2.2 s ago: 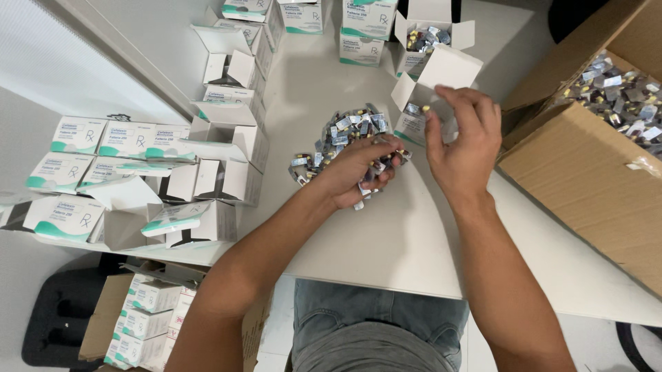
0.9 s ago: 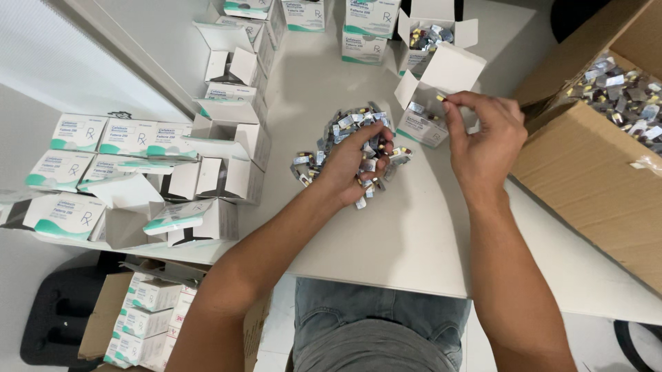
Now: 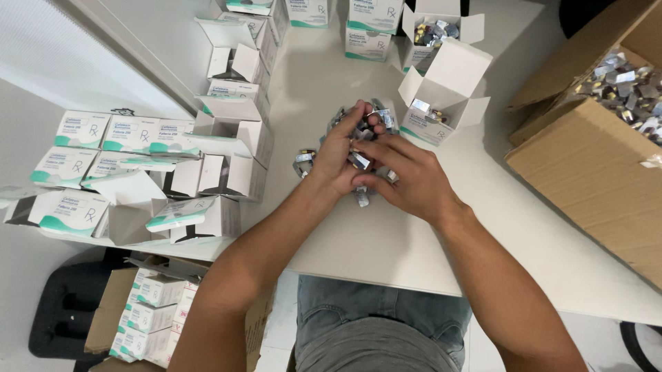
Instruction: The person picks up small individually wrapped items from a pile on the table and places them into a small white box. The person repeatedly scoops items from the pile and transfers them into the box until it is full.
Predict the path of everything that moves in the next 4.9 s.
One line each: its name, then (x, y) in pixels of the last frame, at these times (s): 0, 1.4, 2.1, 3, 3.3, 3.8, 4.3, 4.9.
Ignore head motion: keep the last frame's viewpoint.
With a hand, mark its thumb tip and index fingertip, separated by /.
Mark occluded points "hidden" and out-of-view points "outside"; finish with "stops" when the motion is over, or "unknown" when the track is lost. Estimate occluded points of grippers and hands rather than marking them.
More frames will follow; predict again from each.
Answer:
handful of wrapped capsules: (363, 145) (373, 133) (377, 153) (374, 152) (373, 152) (375, 154) stops
wrapped capsule: hidden hidden hidden hidden (381, 141) (397, 130) (461, 85) hidden
left hand: (358, 101)/(366, 112) (363, 104)/(383, 117) (389, 124)/(397, 136) (377, 118)/(390, 133) (378, 119)/(387, 132) (381, 122)/(389, 134) (385, 129)/(390, 137) (385, 128)/(394, 137)
right hand: (355, 185)/(354, 148) (369, 174)/(365, 162) (457, 102)/(465, 80) (384, 162)/(383, 146) (390, 154)/(393, 140) (409, 137)/(416, 129) (479, 102)/(478, 96) (415, 139)/(423, 116)

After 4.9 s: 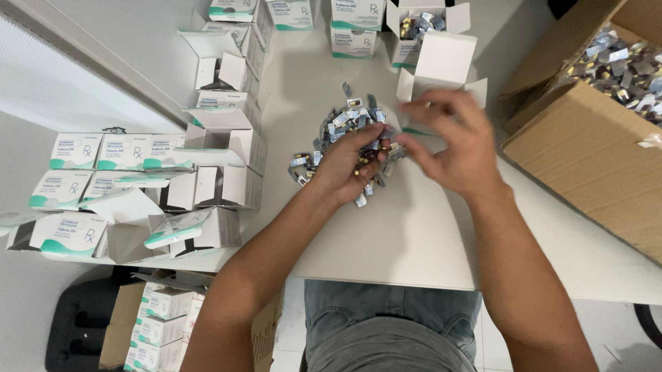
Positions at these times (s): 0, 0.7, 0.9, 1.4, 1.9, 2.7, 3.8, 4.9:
handful of wrapped capsules: (369, 155) (371, 157) (373, 156) (375, 153) (375, 153) (370, 146) (378, 143) (372, 142)
wrapped capsule: hidden hidden hidden (421, 119) (446, 96) hidden hidden hidden
left hand: (376, 125)/(386, 133) (368, 114)/(391, 138) (368, 113)/(393, 145) (370, 120)/(394, 139) (369, 126)/(397, 138) (367, 121)/(390, 120) (366, 118)/(397, 126) (361, 115)/(391, 122)
right hand: (405, 134)/(411, 111) (382, 155)/(378, 133) (385, 158)/(380, 132) (417, 123)/(421, 107) (448, 99)/(446, 76) (383, 147)/(382, 134) (442, 102)/(446, 97) (398, 142)/(402, 126)

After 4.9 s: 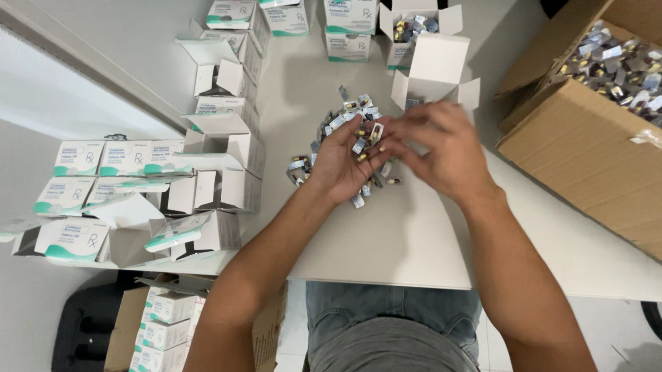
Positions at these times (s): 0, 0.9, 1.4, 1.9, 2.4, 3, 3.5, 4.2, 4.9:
handful of wrapped capsules: (368, 141) (368, 146) (366, 152) (369, 151) (364, 151) (370, 151) (368, 162) hidden hidden
pile of wrapped capsules: (335, 124) (335, 124) (335, 124) (335, 124) (335, 124) (335, 124) (335, 124) (335, 124) (356, 157)
left hand: (356, 114)/(386, 121) (360, 115)/(385, 123) (357, 105)/(401, 123) (343, 106)/(392, 123) (334, 98)/(396, 118) (330, 103)/(393, 123) (334, 101)/(400, 122) (336, 98)/(404, 115) (368, 126)/(333, 91)
right hand: (393, 140)/(396, 124) (390, 141)/(382, 128) (382, 147)/(377, 123) (412, 116)/(414, 95) (424, 108)/(423, 98) (395, 127)/(399, 120) (378, 156)/(379, 141) (379, 155)/(381, 141) (384, 181)/(393, 154)

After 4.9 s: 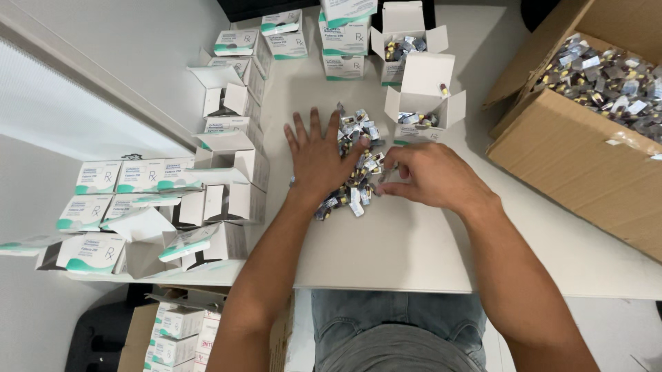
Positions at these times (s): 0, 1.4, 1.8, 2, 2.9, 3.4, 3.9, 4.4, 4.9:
pile of wrapped capsules: (354, 170) (334, 188) (337, 195) (339, 192) (362, 191) stops
handful of wrapped capsules: hidden (316, 117) (314, 126) (313, 125) (334, 146) (348, 159) (351, 167) (356, 162) (358, 161)
left hand: (367, 142)/(333, 111) (325, 104)/(329, 108) (309, 101)/(317, 104) (304, 100)/(312, 102) (330, 114)/(342, 117) (358, 133)/(368, 133) (364, 141)/(376, 140) (367, 137)/(378, 140) (368, 136)/(379, 139)
right hand: (382, 194)/(390, 168) (355, 173)/(355, 139) (333, 135)/(344, 95) (336, 133)/(338, 105) (369, 157)/(365, 129) (384, 141)/(385, 121) (373, 162)/(368, 145) (448, 105)/(454, 85) (416, 119)/(435, 97)

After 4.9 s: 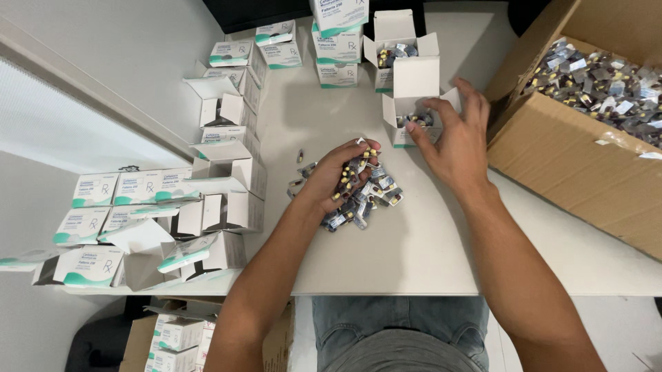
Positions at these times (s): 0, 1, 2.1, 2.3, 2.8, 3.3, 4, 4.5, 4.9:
small open white box: (416, 120) (410, 124) (410, 124) (410, 124) (407, 122) (399, 130) stops
wrapped capsule: hidden (402, 129) (427, 110) (424, 109) hidden hidden hidden hidden hidden
left hand: (364, 146)/(374, 149) (361, 148)/(371, 152) (368, 144)/(387, 150) (367, 144)/(386, 150) (363, 144)/(380, 152) (340, 138)/(351, 150) (350, 142)/(359, 159) (346, 138)/(358, 157) (351, 142)/(360, 154)
right hand: (410, 128)/(427, 106) (397, 142)/(398, 133) (426, 116)/(440, 114) (425, 121)/(436, 118) (398, 144)/(406, 126) (350, 210)/(340, 186) (405, 135)/(407, 128) (390, 143)/(397, 126) (363, 187)/(353, 174)

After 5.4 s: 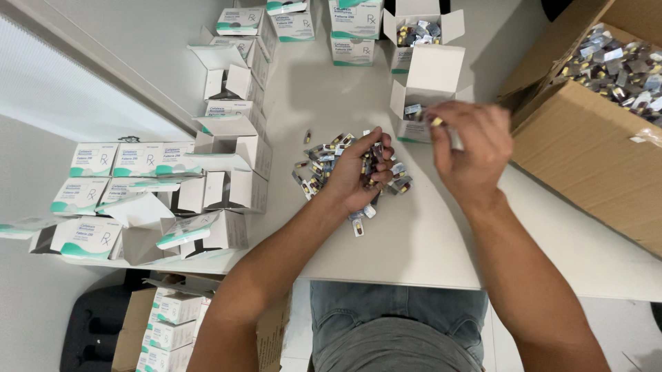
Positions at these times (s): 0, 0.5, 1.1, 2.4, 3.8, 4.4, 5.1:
wrapped capsule: (437, 121) (443, 108) hidden hidden hidden hidden hidden
wrapped capsule: hidden hidden hidden hidden (385, 158) (463, 103) hidden
left hand: (377, 130)/(383, 145) (373, 126)/(383, 147) (365, 121)/(384, 144) (380, 129)/(396, 151) (379, 131)/(388, 149) (380, 130)/(391, 152) (363, 123)/(386, 136)
right hand: (433, 117)/(427, 112) (448, 112)/(446, 105) (388, 155)/(390, 127) (443, 103)/(448, 93) (389, 160)/(385, 146) (460, 103)/(466, 94) (373, 194)/(368, 155)

